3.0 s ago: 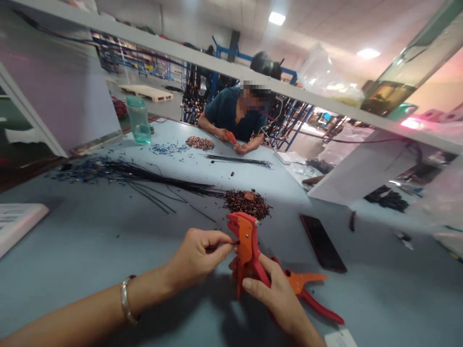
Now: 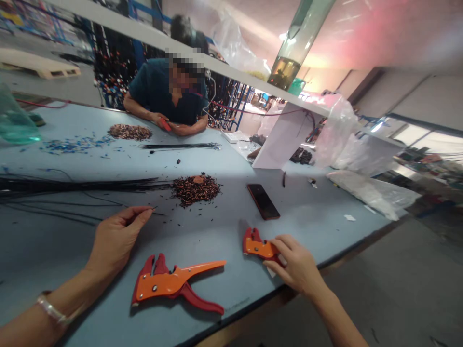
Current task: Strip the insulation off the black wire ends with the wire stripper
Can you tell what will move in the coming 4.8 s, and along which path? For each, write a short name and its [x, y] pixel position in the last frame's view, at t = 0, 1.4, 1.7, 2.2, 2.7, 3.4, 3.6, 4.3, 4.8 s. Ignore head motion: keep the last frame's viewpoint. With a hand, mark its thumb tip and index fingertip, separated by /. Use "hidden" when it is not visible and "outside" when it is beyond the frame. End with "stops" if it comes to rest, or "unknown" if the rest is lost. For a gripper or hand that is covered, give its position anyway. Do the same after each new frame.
orange and red wire stripper: [172, 284] [194, 254] [205, 213] [200, 225] [194, 235] [191, 241] stops
orange and red wire stripper: [266, 251] [296, 197] stops
thin black wire: [153, 208] [153, 215] [155, 214] [159, 214] [163, 218] [164, 225] stops
left hand: [153, 213]/[153, 211] [151, 217]/[155, 220] [151, 216]/[154, 220] [156, 218]/[159, 221] [159, 220]/[162, 225] [160, 226]/[167, 228] stops
right hand: [266, 258]/[267, 245] [193, 265]/[189, 244] [205, 228]/[197, 210] [204, 245]/[187, 234] [198, 257]/[179, 247] [193, 265]/[179, 258] [191, 261]/[182, 258] [190, 260]/[186, 259] [190, 262]/[187, 261]

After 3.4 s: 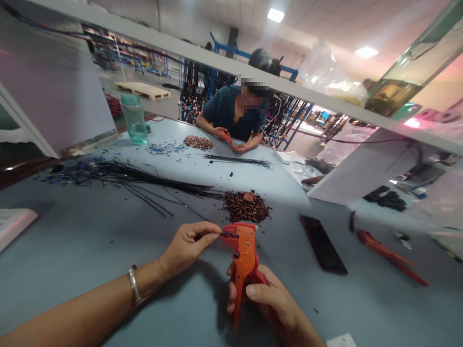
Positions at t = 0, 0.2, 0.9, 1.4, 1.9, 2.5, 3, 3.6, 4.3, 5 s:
right hand: [247, 292]/[229, 274] [246, 287]/[232, 276] [244, 285]/[235, 278] [242, 286]/[235, 280] [240, 284]/[236, 282] [235, 278]/[236, 286] [235, 283]/[234, 288] [238, 290]/[236, 287] [243, 293]/[236, 288] [235, 288]/[236, 300]

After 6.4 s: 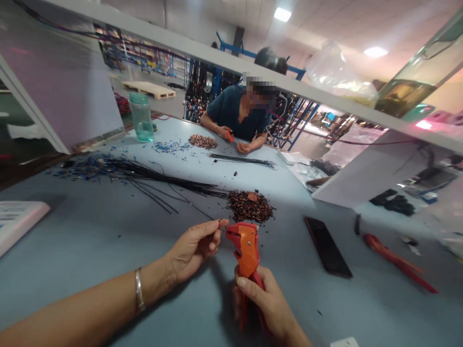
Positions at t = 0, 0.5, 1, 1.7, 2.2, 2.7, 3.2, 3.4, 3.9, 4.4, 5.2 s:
orange and red wire stripper: [248, 262] [249, 262] [249, 270] [248, 269] [247, 269] [248, 271] [247, 264] [299, 251] [262, 256] [253, 262] [250, 265]
thin black wire: [220, 224] [224, 235] [219, 241] [220, 240] [220, 240] [216, 236] [218, 233] [218, 230] [218, 225] [221, 230] [224, 236]
left hand: [221, 223]/[228, 223] [225, 241]/[227, 239] [226, 247]/[224, 251] [224, 246]/[212, 255] [225, 246]/[215, 254] [221, 245]/[214, 250] [218, 236]/[208, 244] [202, 218]/[194, 227] [217, 225]/[209, 238] [224, 231]/[224, 238] [223, 237]/[224, 243]
right hand: [238, 278]/[239, 288] [240, 278]/[239, 284] [241, 288]/[240, 295] [239, 288]/[241, 299] [234, 291]/[241, 303] [241, 296]/[238, 294] [246, 285]/[233, 281] [290, 266]/[283, 255] [262, 283]/[248, 264] [253, 298]/[239, 276] [250, 295]/[236, 279]

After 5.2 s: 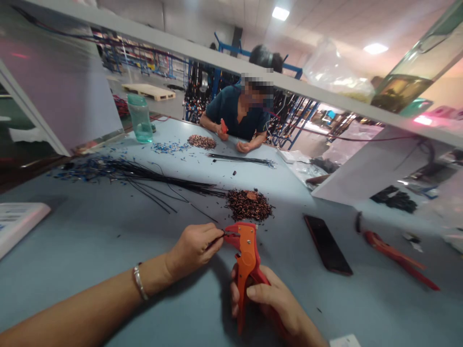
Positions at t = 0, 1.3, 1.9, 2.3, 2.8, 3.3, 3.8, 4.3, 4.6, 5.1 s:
left hand: [222, 236]/[223, 242] [221, 236]/[223, 244] [222, 236]/[227, 241] [222, 237]/[227, 240] [223, 235]/[228, 240] [223, 233]/[224, 236] [223, 236]/[226, 239] [228, 236]/[220, 233] [226, 234]/[221, 213] [226, 236]/[226, 235]
right hand: [247, 293]/[235, 277] [242, 284]/[240, 289] [241, 291]/[239, 288] [242, 293]/[236, 282] [242, 291]/[236, 281] [243, 295]/[235, 280] [245, 296]/[235, 281] [243, 295]/[234, 281] [242, 293]/[235, 280] [241, 287]/[241, 284]

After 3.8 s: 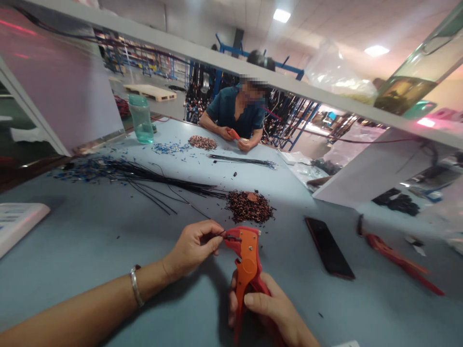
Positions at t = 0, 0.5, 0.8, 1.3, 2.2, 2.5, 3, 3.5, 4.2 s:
orange and red wire stripper: [248, 269] [248, 269] [248, 269] [248, 271] [266, 263] [249, 269] [239, 271] [235, 275] [238, 270]
left hand: [224, 239]/[226, 241] [228, 238]/[220, 236] [227, 236]/[222, 214] [226, 239]/[227, 237] [228, 236]/[223, 243] [231, 241]/[228, 247] [227, 234]/[224, 237] [233, 255]/[229, 251] [239, 267]/[237, 273]
right hand: [246, 300]/[236, 284] [243, 300]/[235, 285] [243, 298]/[236, 284] [242, 291]/[241, 287] [255, 279]/[251, 279] [252, 276]/[251, 251] [254, 274]/[245, 251] [250, 275]/[243, 252] [249, 281]/[242, 252]

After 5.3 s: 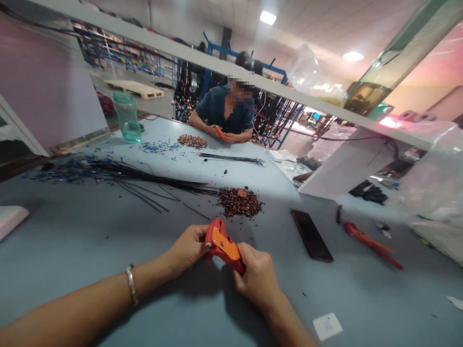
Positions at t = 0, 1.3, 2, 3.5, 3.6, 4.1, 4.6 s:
orange and red wire stripper: [230, 252] [235, 245] [244, 240] [243, 254] [242, 254] [253, 245] [245, 249]
thin black wire: hidden [222, 239] [223, 235] [219, 230] [219, 231] [228, 250] hidden
left hand: [228, 242]/[222, 250] [220, 240]/[219, 248] [220, 236]/[218, 242] [217, 230]/[218, 236] [217, 231]/[217, 236] [222, 247]/[224, 254] [231, 274]/[233, 277]
right hand: [239, 265]/[235, 263] [227, 260]/[228, 263] [235, 256]/[230, 252] [244, 277]/[228, 265] [244, 277]/[228, 265] [247, 263]/[240, 249] [237, 272]/[232, 256]

